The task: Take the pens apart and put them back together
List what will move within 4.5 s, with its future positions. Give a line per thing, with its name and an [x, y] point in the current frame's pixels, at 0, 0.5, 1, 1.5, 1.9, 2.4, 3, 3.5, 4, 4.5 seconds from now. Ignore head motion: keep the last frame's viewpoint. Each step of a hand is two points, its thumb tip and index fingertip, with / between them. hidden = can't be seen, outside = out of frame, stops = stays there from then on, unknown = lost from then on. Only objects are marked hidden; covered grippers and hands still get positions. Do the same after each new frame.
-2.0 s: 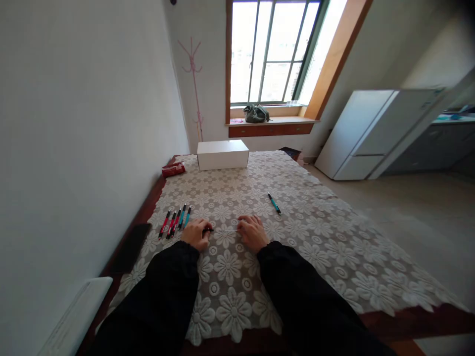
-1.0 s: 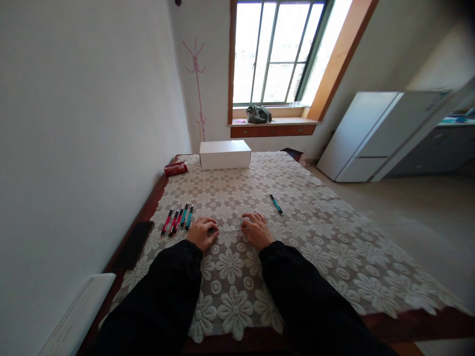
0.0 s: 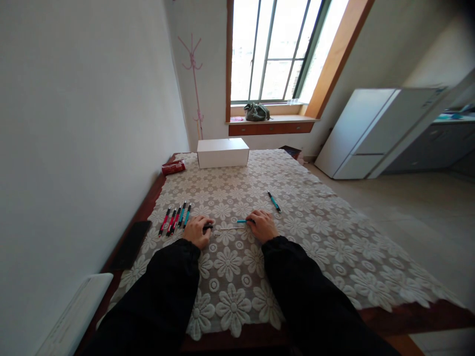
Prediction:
teal pen (barrel): [244, 222] [252, 208] [253, 208] [246, 217] [247, 218] [247, 219] [247, 219] [245, 218] [253, 219] [253, 219]
left hand: [209, 230]/[213, 225] [211, 229]/[214, 226] [211, 228]/[214, 225] [211, 229]/[215, 226] [214, 232]/[216, 230] stops
right hand: [247, 222]/[245, 222] [252, 211]/[251, 211] [251, 211]/[251, 211] [247, 219]/[242, 216] [250, 221]/[244, 219] [247, 223]/[241, 218] [242, 229]/[240, 229] [241, 229]/[239, 229] [238, 230]/[237, 231] [236, 231]/[236, 232]

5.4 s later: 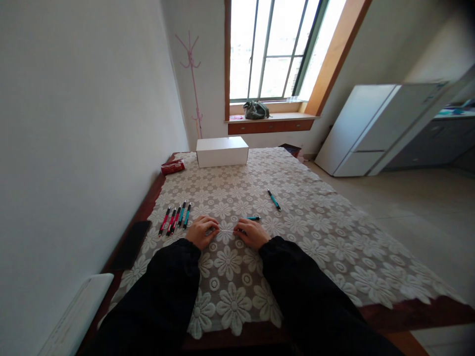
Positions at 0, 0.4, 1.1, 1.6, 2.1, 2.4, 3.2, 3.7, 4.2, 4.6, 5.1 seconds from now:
left hand: [219, 231]/[219, 231] [210, 225]/[214, 222] [214, 228]/[215, 226] [216, 230]/[217, 228] [216, 231]/[218, 230] [218, 233]/[219, 231] [215, 235]/[217, 232] [215, 233]/[217, 229] [216, 234]/[218, 230] stops

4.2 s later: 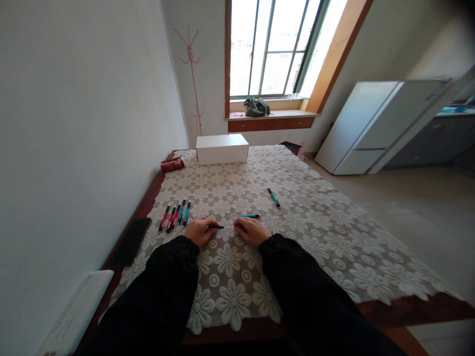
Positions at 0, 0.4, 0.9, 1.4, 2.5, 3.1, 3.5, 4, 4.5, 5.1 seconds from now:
teal pen (barrel): [249, 216] [249, 216] [249, 216] [249, 216] [249, 216] [247, 218] [246, 219] [242, 223] [239, 227] [233, 230]
right hand: [236, 230]/[235, 229] [235, 231]/[234, 230] [235, 231]/[234, 231] [234, 231]/[233, 232] [234, 231]/[233, 231] [240, 222]/[237, 222] [244, 221]/[242, 219] [239, 227]/[236, 224] [234, 230]/[232, 228] [231, 234]/[229, 232]

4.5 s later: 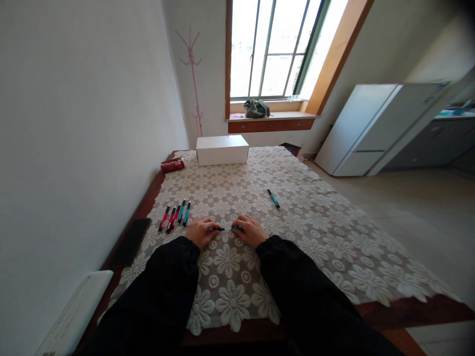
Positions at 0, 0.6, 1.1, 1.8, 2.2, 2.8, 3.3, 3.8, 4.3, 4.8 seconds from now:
teal pen (barrel): [238, 227] [233, 231] [232, 231] [229, 232] stops

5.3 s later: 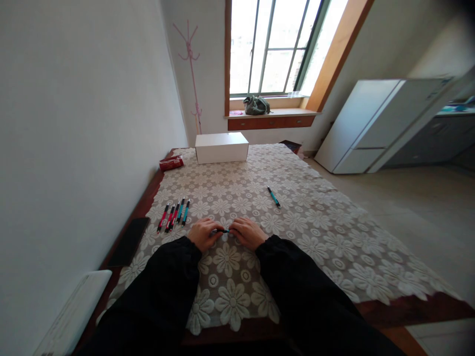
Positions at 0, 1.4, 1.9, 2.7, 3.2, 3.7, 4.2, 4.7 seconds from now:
teal pen (barrel): [227, 231] [229, 231] [228, 231] [229, 232] [229, 230] [228, 232] [228, 222] [259, 202]
left hand: [223, 235]/[224, 232] [223, 235]/[224, 232] [223, 235]/[225, 232] [223, 235]/[225, 232] [224, 234]/[225, 231] [224, 235]/[223, 234] [213, 224]/[215, 220] [197, 219]/[198, 214]
right hand: [231, 233]/[230, 233] [230, 234]/[230, 233] [229, 235]/[230, 232] [230, 235]/[230, 233] [230, 235]/[230, 232] [229, 235]/[231, 234] [238, 227]/[236, 226] [265, 212]/[261, 208]

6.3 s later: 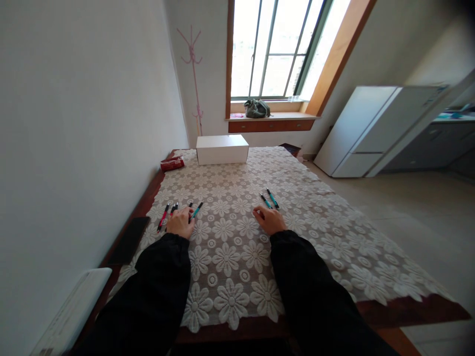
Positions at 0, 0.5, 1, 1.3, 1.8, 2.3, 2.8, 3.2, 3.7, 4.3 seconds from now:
teal pen with black grip: [196, 212] [221, 216] [230, 220] [225, 225] [225, 229] [226, 231] [227, 230] [226, 231] [227, 230] [227, 223]
left hand: [193, 219]/[193, 214] [212, 223]/[215, 220] [221, 235]/[229, 230] [221, 232]/[227, 228] [222, 235]/[225, 232] [225, 236]/[222, 235] stops
right hand: [254, 213]/[254, 213] [231, 232]/[227, 225] [232, 225]/[225, 225] [232, 233]/[226, 236] [232, 234]/[226, 234] [228, 235]/[231, 238] [229, 234]/[231, 237] stops

